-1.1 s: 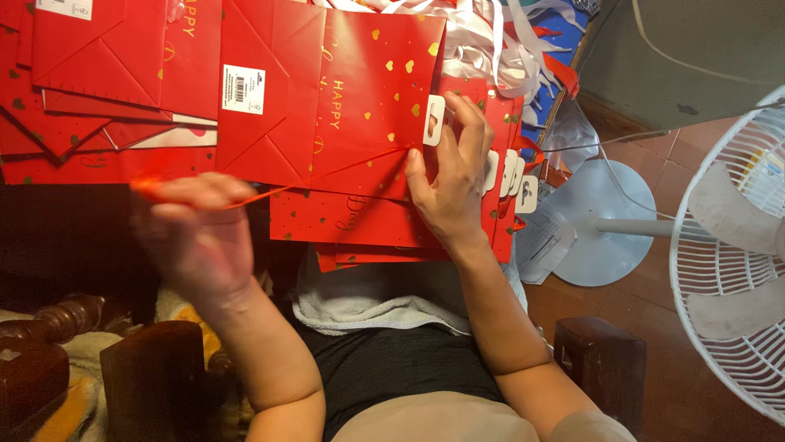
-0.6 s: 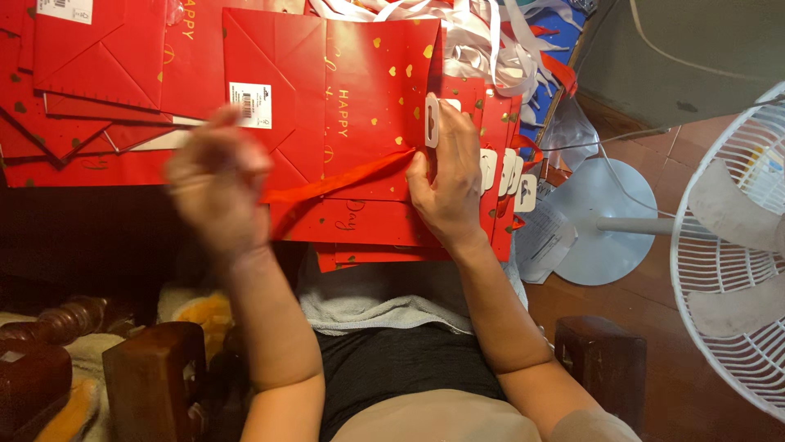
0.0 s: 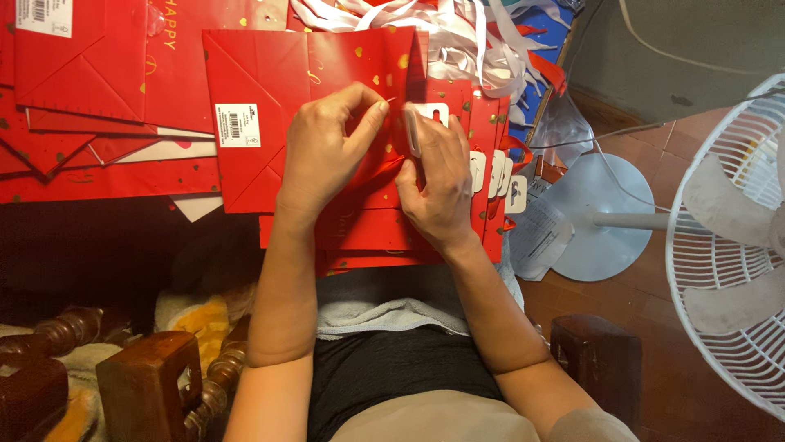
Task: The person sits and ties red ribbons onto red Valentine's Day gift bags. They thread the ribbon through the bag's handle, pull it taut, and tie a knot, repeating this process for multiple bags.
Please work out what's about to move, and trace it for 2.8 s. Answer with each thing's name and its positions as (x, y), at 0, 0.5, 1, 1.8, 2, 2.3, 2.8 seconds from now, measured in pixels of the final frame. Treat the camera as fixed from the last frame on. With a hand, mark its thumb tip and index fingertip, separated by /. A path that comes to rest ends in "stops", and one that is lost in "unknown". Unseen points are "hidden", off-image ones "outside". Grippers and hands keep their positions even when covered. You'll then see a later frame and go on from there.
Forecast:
red Valentine's gift bag with gold hearts: (313, 123) (318, 149) (325, 154) stops
red satin ribbon: (368, 178) (370, 209) (365, 180) (371, 165) (376, 154) (371, 167) (439, 145)
left hand: (385, 105)/(378, 110) (387, 157)/(382, 167) (379, 141)/(368, 166) (352, 129)/(349, 149) (348, 125)/(348, 147) (348, 129)/(354, 153) (362, 130)/(369, 169)
right hand: (409, 164)/(412, 108) (411, 158)/(412, 135) (443, 144)/(442, 135) (423, 149)/(419, 143) (449, 142)/(447, 131) (427, 151)/(429, 140) (522, 144)/(524, 138)

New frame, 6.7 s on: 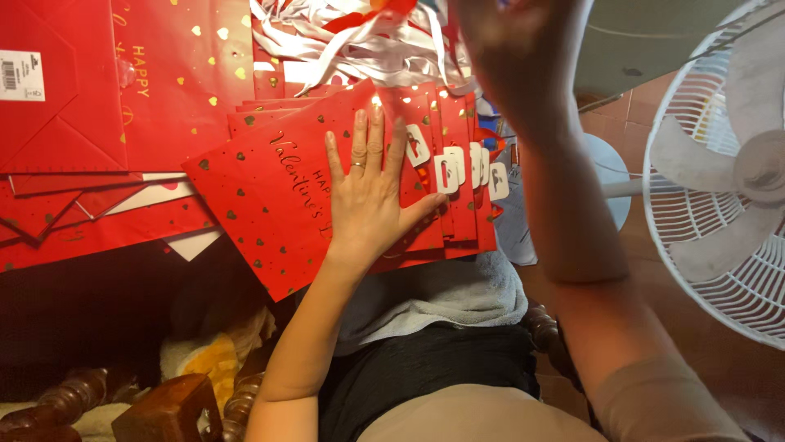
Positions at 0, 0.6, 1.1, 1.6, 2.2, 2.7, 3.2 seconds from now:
red Valentine's gift bag with gold hearts: (307, 187) (317, 190) (324, 193) stops
red satin ribbon: (390, 7) (388, 146) (383, 146) (368, 161) (387, 183) (433, 193) (510, 207)
left hand: (444, 202)/(394, 116) (442, 205)/(412, 139) (387, 193)/(390, 171) (422, 202)/(419, 177) (415, 204)/(410, 195) (414, 203)/(408, 196) (386, 211)/(377, 203)
right hand: outside (446, 173)/(446, 135) (436, 184)/(428, 156) (437, 202)/(429, 188) (436, 205)/(422, 187) (512, 174)/(494, 166) (651, 186)/(630, 181)

